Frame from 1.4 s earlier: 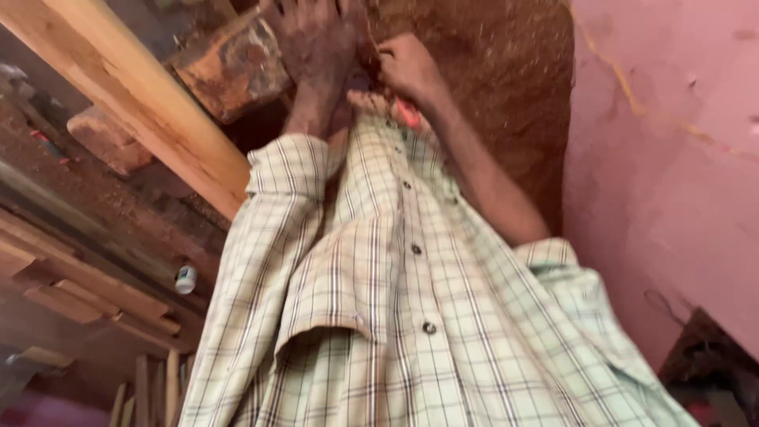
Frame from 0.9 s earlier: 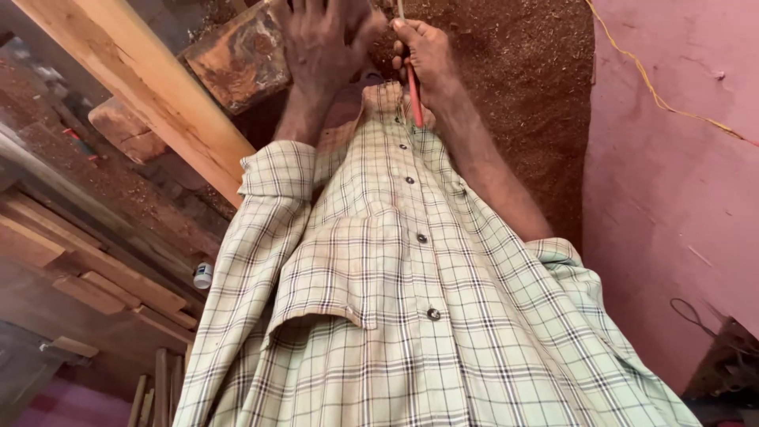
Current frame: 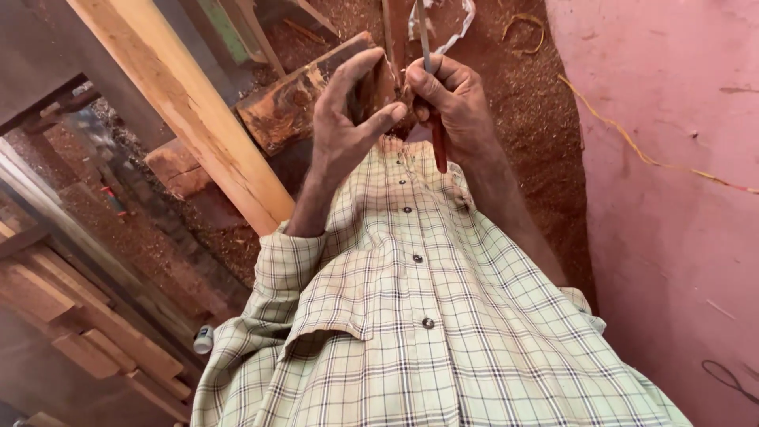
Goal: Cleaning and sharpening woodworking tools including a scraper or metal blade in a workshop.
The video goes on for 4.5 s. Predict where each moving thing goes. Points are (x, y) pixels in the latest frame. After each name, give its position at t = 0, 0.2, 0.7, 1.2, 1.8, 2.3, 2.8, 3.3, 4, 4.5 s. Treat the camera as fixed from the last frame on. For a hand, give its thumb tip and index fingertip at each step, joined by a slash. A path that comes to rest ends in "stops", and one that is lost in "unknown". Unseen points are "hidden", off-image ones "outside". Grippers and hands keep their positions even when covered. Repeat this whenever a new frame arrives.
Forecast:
metal file with red handle: (431, 81) (427, 86) (421, 103) (412, 112) (411, 122) (415, 125) (423, 133) (458, 123) (618, 15) hidden
flat grey metal scraper blade: (375, 93) (375, 107) (365, 136) (368, 143) (372, 157) (384, 163) (375, 157) (412, 130) (585, 21) outside
left hand: (404, 111)/(375, 54) (392, 127)/(381, 74) (348, 136)/(377, 109) (369, 136)/(369, 111) (363, 141)/(373, 118) (368, 157)/(372, 140) (357, 146)/(355, 128) (412, 125)/(412, 113) (605, 14)/(594, 11) outside
right hand: (418, 70)/(412, 75) (408, 88)/(407, 85) (389, 112)/(400, 104) (396, 127)/(390, 111) (391, 146)/(389, 123) (395, 145)/(392, 131) (392, 153)/(399, 141) (438, 133)/(435, 116) (602, 20)/(600, 20) outside

